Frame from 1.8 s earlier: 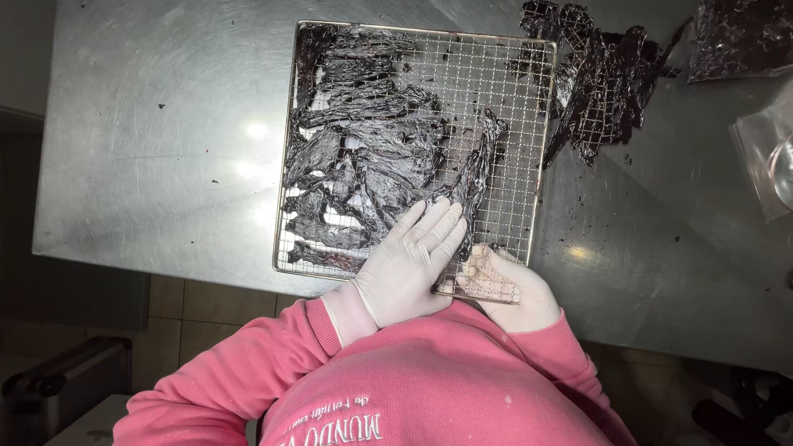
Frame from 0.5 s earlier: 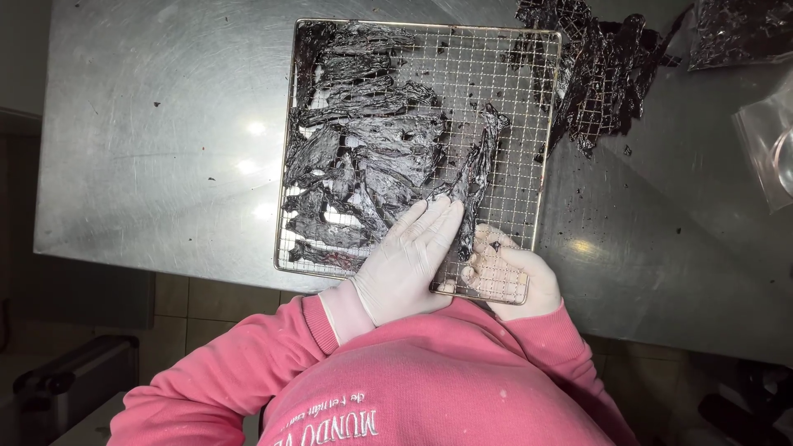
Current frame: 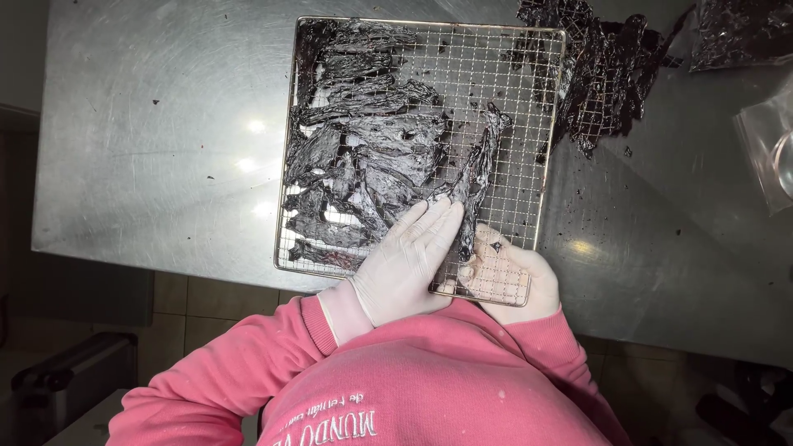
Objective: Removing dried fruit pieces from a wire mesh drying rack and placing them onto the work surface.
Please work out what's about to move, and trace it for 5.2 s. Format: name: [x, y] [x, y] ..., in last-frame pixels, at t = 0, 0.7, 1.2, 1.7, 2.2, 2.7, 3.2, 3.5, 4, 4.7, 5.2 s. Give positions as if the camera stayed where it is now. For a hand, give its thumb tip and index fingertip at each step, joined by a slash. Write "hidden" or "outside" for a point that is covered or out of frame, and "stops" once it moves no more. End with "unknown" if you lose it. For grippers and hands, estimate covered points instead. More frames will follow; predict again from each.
square wire mesh drying rack: [419, 157] [418, 158] [422, 169] [421, 168] [423, 169] [423, 169] [426, 171] [424, 170] [420, 169] [412, 171] [404, 176]
long narrow dried fruit strip: [480, 178] [480, 178] [480, 178] [480, 178] [480, 178] [480, 178] [480, 178] [480, 178] [480, 178] [623, 121] [700, 90]
left hand: [447, 292]/[458, 207] [445, 294]/[457, 212] [456, 303]/[445, 187] [458, 304]/[441, 194] [459, 305]/[443, 195] [460, 306]/[443, 194] [458, 308]/[446, 197] [460, 307]/[444, 197] [461, 262]/[448, 195] [473, 213]/[468, 203] [614, 87]/[620, 75]
right hand: [509, 249]/[480, 230] [520, 244]/[485, 227] [518, 247]/[491, 221] [514, 250]/[487, 232] [515, 248]/[490, 229] [516, 253]/[491, 229] [524, 250]/[494, 233] [536, 235]/[494, 229] [538, 225]/[536, 193] [528, 226]/[529, 194] [507, 223]/[511, 192]

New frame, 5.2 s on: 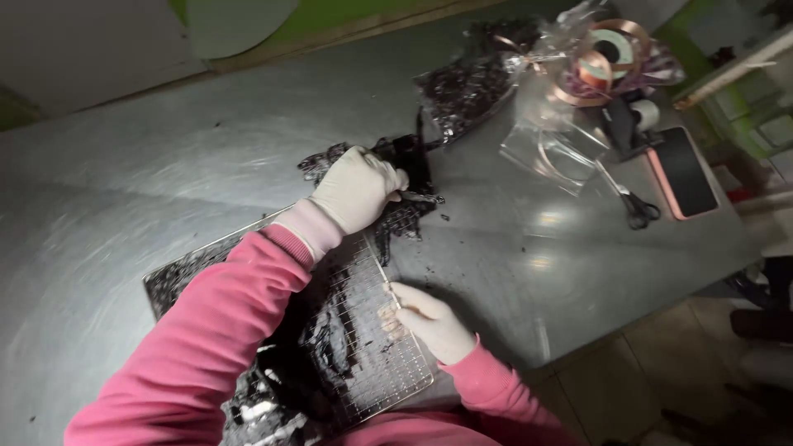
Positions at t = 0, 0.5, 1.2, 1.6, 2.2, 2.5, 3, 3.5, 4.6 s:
long narrow dried fruit strip: [411, 196] [425, 174] [409, 187] [419, 210] [410, 213] [396, 164] [379, 180] stops
left hand: [396, 193]/[393, 184] [417, 170]/[428, 159] [399, 176]/[410, 175] [404, 196]/[419, 192] [398, 199]/[409, 196] [390, 158]/[398, 153] [318, 251]/[309, 222] outside/[259, 369] [326, 419]/[302, 345]
right hand: [399, 315]/[391, 288] [398, 310]/[389, 285] [407, 306]/[396, 283] [410, 304]/[394, 283] [412, 305]/[396, 282] [415, 304]/[399, 282] [417, 298]/[399, 278] [390, 307]/[381, 287] [350, 356]/[341, 326]

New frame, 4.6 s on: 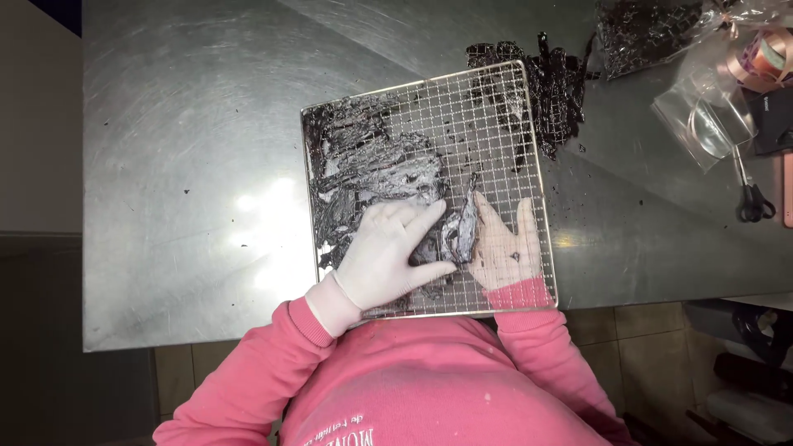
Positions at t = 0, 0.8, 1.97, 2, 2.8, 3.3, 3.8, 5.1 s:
square wire mesh drying rack: [428, 198] [431, 191] [431, 189] [431, 189] [433, 190] [433, 191] [442, 188] [443, 188]
left hand: [449, 273]/[440, 204] [467, 257]/[459, 168] [467, 254]/[459, 168] [468, 254]/[459, 168] [468, 257]/[458, 168] [467, 259]/[458, 171] [473, 260]/[466, 170] [474, 261]/[469, 172]
right hand: [467, 234]/[469, 204] [502, 201]/[495, 176] [544, 182]/[490, 196] [545, 181]/[489, 194] [474, 219]/[490, 192] [483, 227]/[490, 207] [481, 224]/[500, 195] [469, 257]/[484, 214]

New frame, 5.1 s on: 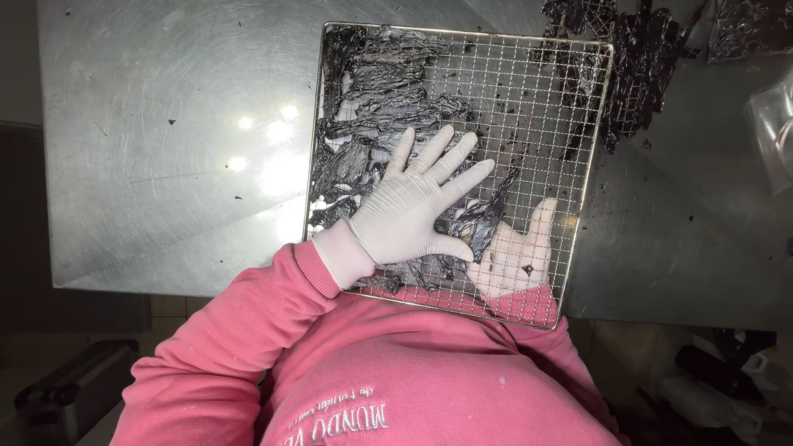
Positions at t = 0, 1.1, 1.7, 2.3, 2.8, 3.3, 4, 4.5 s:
left hand: [469, 263]/[488, 160] [454, 281]/[480, 169] [450, 293]/[482, 171] [445, 298]/[485, 174] stops
right hand: [465, 253]/[493, 209] [461, 262]/[467, 224] [462, 250]/[467, 224] [526, 209]/[463, 216] [525, 213]/[478, 230] [513, 222]/[472, 225] [512, 210]/[471, 211] [519, 221]/[484, 219]

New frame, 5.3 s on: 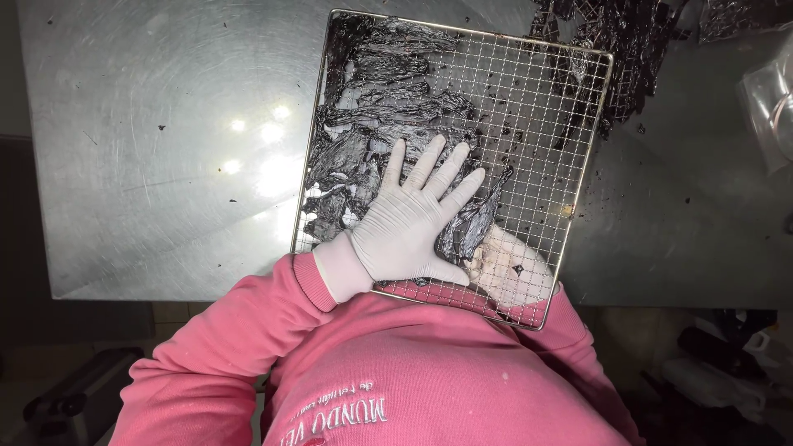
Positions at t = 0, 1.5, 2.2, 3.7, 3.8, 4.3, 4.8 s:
square wire mesh drying rack: [446, 167] [447, 167] [448, 165] [454, 143] [453, 150] [470, 139] [468, 129]
tapered dried fruit strip: [478, 219] [478, 219] [478, 219] outside [739, 9] [683, 22] hidden
left hand: [464, 291]/[478, 170] [464, 286]/[476, 169] [465, 286]/[478, 167] outside [717, 9]/[717, 6] outside [336, 113]/[313, 64]
right hand: [520, 214]/[480, 210] [527, 226]/[479, 219] [552, 212]/[484, 199] [567, 204]/[508, 182] [580, 200]/[521, 177] [569, 200]/[516, 175] [581, 191]/[526, 166]

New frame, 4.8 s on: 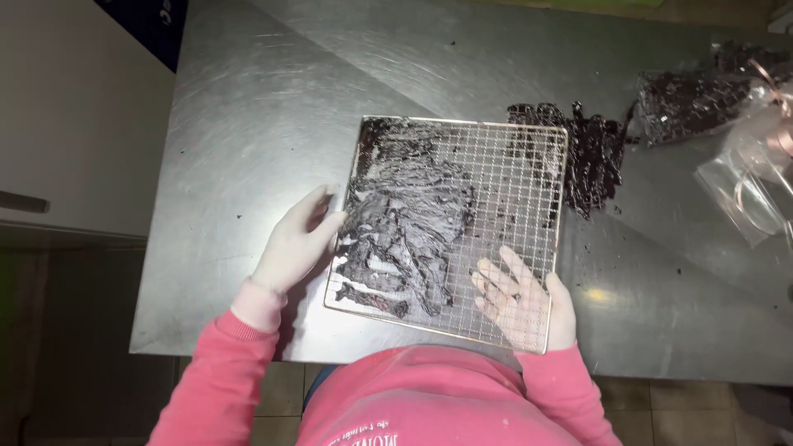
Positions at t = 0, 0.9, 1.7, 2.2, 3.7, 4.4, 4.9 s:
square wire mesh drying rack: [450, 225] [421, 185] [421, 187] [430, 186] [380, 135] [469, 224] [456, 224]
left hand: [343, 220]/[329, 189] [311, 220]/[328, 222] [318, 223]/[330, 224] [337, 234]/[353, 236] [237, 89]/[249, 102] [460, 115]/[454, 126] [564, 142]/[563, 134]
right hand: [551, 269]/[501, 251] [515, 263]/[508, 247] [510, 269]/[527, 248] [521, 263]/[523, 257] [553, 244]/[556, 213] [607, 155]/[590, 139] [591, 159]/[575, 144]

